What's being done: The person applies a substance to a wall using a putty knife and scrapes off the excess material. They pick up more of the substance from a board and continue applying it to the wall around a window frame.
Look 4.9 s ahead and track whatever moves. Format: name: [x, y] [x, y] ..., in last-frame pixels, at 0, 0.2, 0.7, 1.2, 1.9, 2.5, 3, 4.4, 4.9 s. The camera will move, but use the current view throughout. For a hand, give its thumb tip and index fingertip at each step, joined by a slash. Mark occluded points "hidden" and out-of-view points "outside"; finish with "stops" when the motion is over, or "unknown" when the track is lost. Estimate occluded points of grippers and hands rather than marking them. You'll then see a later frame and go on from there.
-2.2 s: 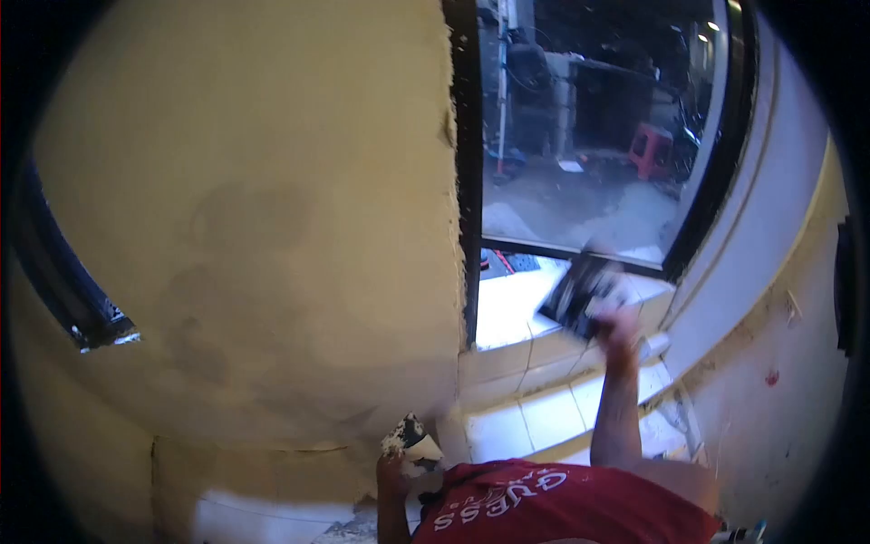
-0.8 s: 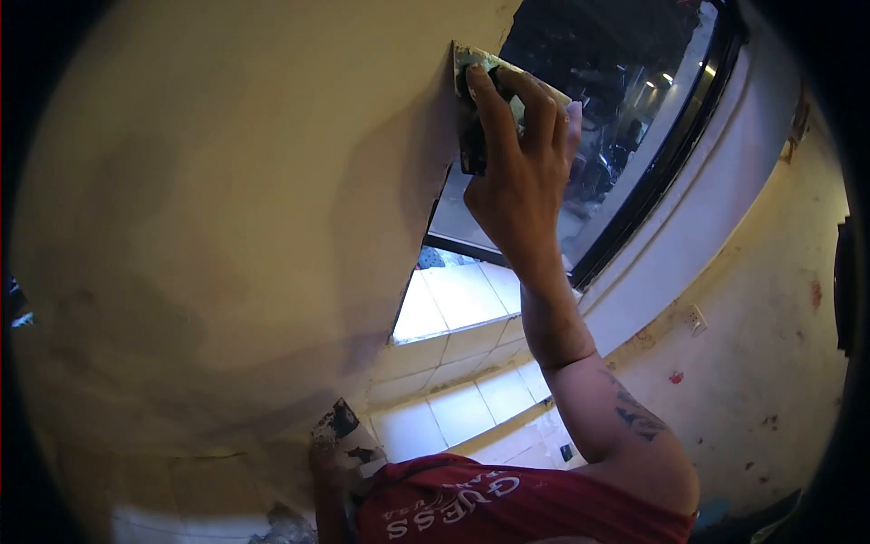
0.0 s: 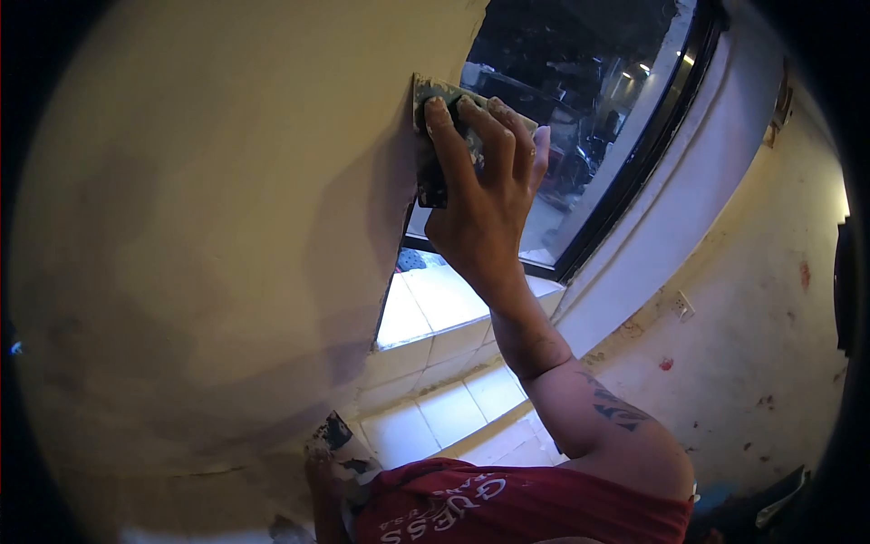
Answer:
dark metal scraper blade: [459, 133] [457, 141] [441, 237] [467, 344] [504, 241] [541, 113] [504, 79] [475, 164] [494, 320]
putty-covered scraper blade: [341, 447] [342, 446] [344, 447] [353, 424] [387, 393] [350, 429] [353, 421] [340, 448] [341, 449]
left hand: [335, 472]/[323, 450] [344, 473]/[326, 451] [336, 471]/[327, 451] [345, 462]/[344, 427] [380, 423]/[366, 397] [360, 452]/[341, 442] [353, 438]/[340, 426] [341, 472]/[326, 456] [344, 484]/[329, 459]
right hand: [456, 174]/[434, 109] [445, 185]/[432, 120] [427, 267]/[428, 221] [484, 365]/[467, 319] [447, 421]/[429, 392] [532, 132]/[558, 102] [489, 91]/[511, 57] [439, 198]/[458, 134] [489, 343]/[487, 316]

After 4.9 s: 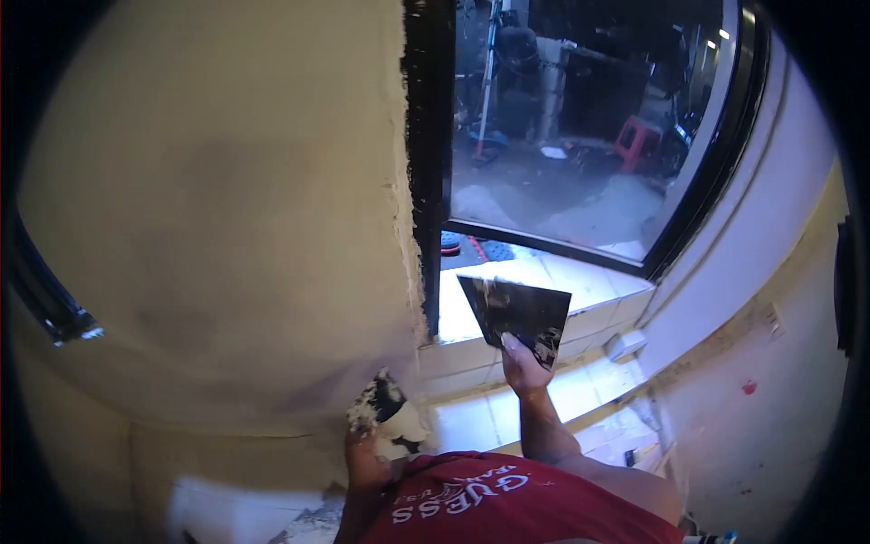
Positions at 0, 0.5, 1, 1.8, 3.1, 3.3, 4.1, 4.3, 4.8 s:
dark metal scraper blade: [518, 317] [489, 393] [474, 403] [426, 430] outside outside [387, 114] [460, 194] [512, 428]
putty-covered scraper blade: [386, 415] [402, 417] [353, 418] [351, 412] [354, 439] [359, 437] [365, 437] [370, 438] [443, 416]
left hand: [381, 444]/[374, 420] [384, 455]/[385, 425] [342, 441]/[320, 418] [346, 430]/[329, 410] [336, 450]/[329, 439] [345, 452]/[335, 440] [348, 450]/[346, 441] [362, 466]/[355, 442] [432, 414]/[433, 407]
right hand: [510, 338]/[512, 313] [494, 413]/[499, 388] [471, 432]/[469, 403] [438, 444]/[403, 419] [378, 20]/outside [373, 53]/outside [377, 155]/[357, 80] [436, 235]/[439, 180] [520, 440]/[506, 412]

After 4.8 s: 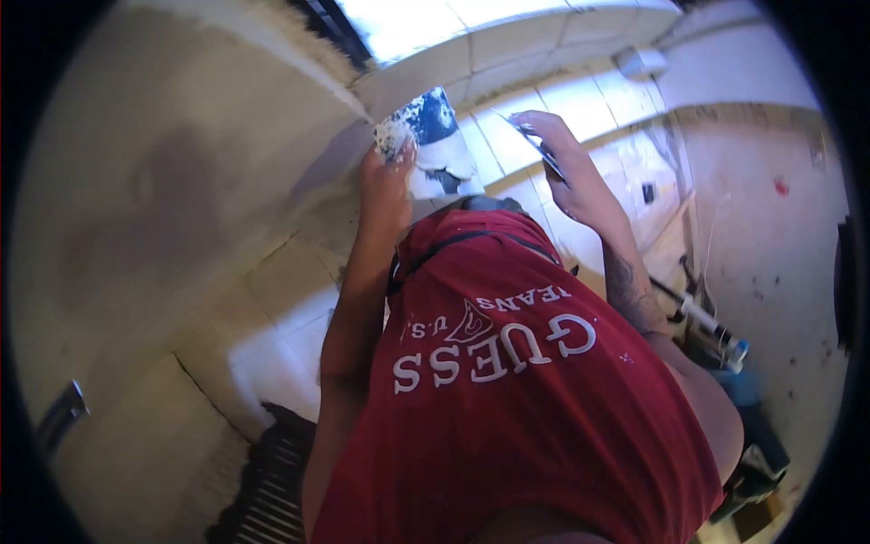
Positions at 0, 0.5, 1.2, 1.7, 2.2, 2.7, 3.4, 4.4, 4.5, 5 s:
dark metal scraper blade: [538, 147] [454, 190] [494, 145] outside hidden hidden hidden hidden hidden hidden
putty-covered scraper blade: [427, 143] [411, 144] [428, 121] [396, 144] [346, 216] [343, 223] [346, 225] [350, 231] [348, 233] [271, 248]
left hand: [409, 143]/[409, 132] [407, 146]/[401, 129] [421, 119]/[414, 107] [385, 154]/[382, 146] [342, 235]/[328, 227] [339, 236]/[329, 230] [333, 235]/[325, 228] [343, 243]/[333, 225] [344, 253]/[334, 231] [278, 288]/[250, 271]
right hand: [551, 165]/[525, 122] [485, 211]/[457, 179] [532, 165]/[484, 137] unknown

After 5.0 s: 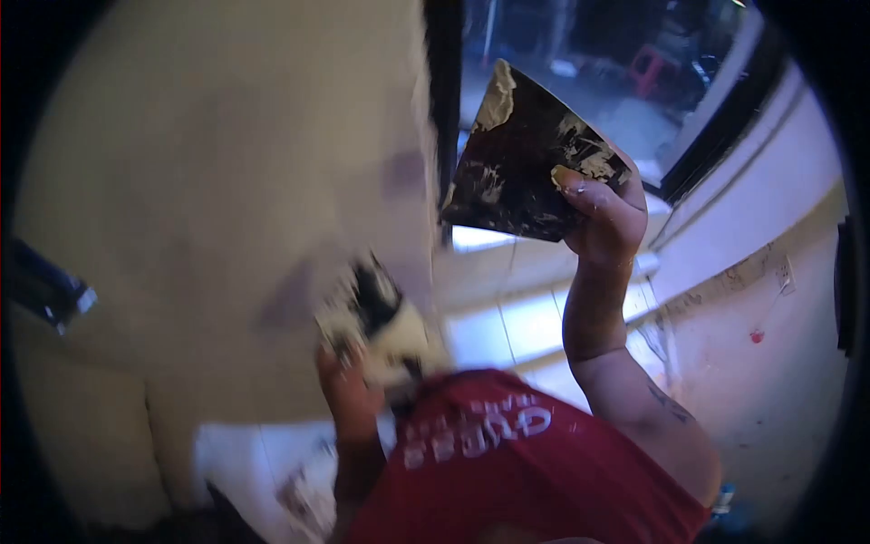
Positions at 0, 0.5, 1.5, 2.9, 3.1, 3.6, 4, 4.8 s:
dark metal scraper blade: [530, 160] [426, 326] [523, 257] outside outside outside outside outside
putty-covered scraper blade: [378, 326] [350, 321] [412, 322] [399, 339] [394, 344] stops
left hand: [368, 354]/[355, 334] [352, 348]/[327, 322] [407, 365]/[398, 327] [387, 362]/[379, 341] [391, 375]/[381, 349] [387, 362]/[377, 344] [393, 366]/[381, 352] [389, 370]/[378, 348]
right hand: [583, 185]/[550, 115] [444, 336]/[406, 320] [559, 243]/[531, 232] outside outside outside outside [457, 6]/outside

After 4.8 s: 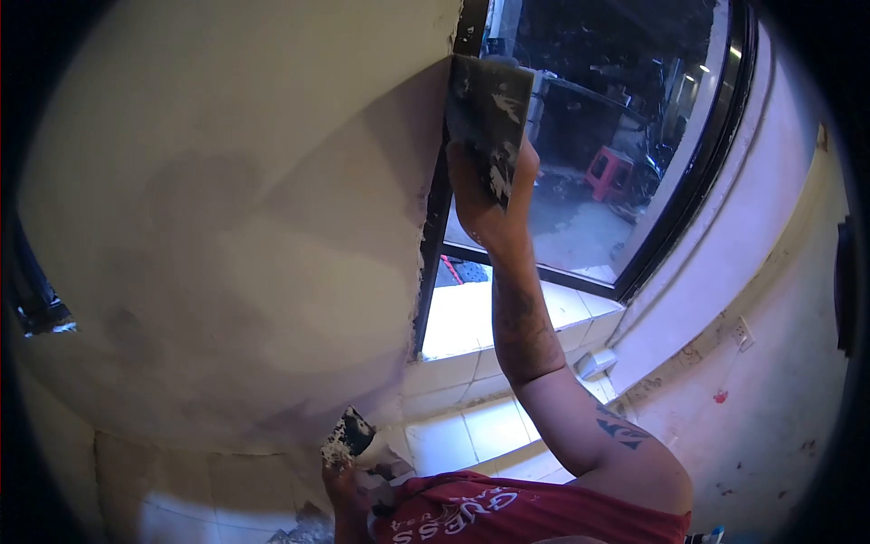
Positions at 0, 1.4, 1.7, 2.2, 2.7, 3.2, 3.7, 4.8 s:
dark metal scraper blade: [489, 120] [471, 213] [462, 222] [449, 252] [552, 294] [383, 359] [375, 401] [395, 409]
putty-covered scraper blade: [363, 449] [362, 447] [361, 447] [362, 446] [346, 451] [337, 458] [333, 455] [358, 458]
left hand: [359, 474]/[348, 453] [354, 473]/[350, 458] [349, 471]/[341, 453] [351, 466]/[336, 448] [349, 460]/[340, 448] [329, 465]/[313, 464] [326, 464]/[315, 466] [358, 467]/[347, 465]
right hand: [462, 155]/[466, 96] [444, 232]/[446, 186] [442, 239]/[443, 190] [430, 255]/[437, 212] [495, 313]/[513, 329] [396, 381]/[390, 371] [392, 402]/[378, 401] [399, 415]/[387, 414]

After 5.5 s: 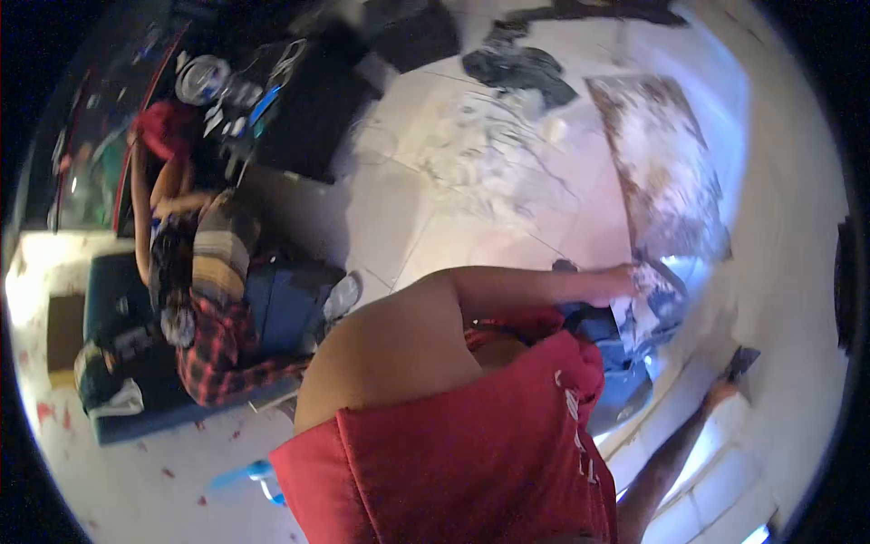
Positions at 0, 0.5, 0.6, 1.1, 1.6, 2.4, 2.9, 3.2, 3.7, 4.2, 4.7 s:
dark metal scraper blade: [741, 364] [737, 360] [735, 360] [736, 359] [738, 360] [739, 358] [738, 364] [731, 392] [708, 459] hidden hidden
putty-covered scraper blade: [647, 302] [581, 261] [576, 253] [573, 250] [578, 247] [581, 246] [592, 252] [613, 263] [727, 384] [786, 438] hidden
left hand: [646, 294]/[655, 285] [579, 253]/[585, 239] [570, 246]/[575, 233] [569, 242]/[573, 234] [575, 239]/[579, 232] [574, 243]/[580, 237] [589, 241]/[594, 238] [609, 267]/[620, 254] [722, 372]/[733, 377] [794, 424]/[793, 426] unknown
right hand: [726, 368]/[725, 372] [729, 371]/[738, 363] [726, 376]/[736, 368] [729, 371]/[739, 361] [727, 372]/[737, 369] [727, 374]/[736, 369] [728, 367]/[737, 369] [712, 367]/[720, 366] [698, 458]/[708, 460] unknown

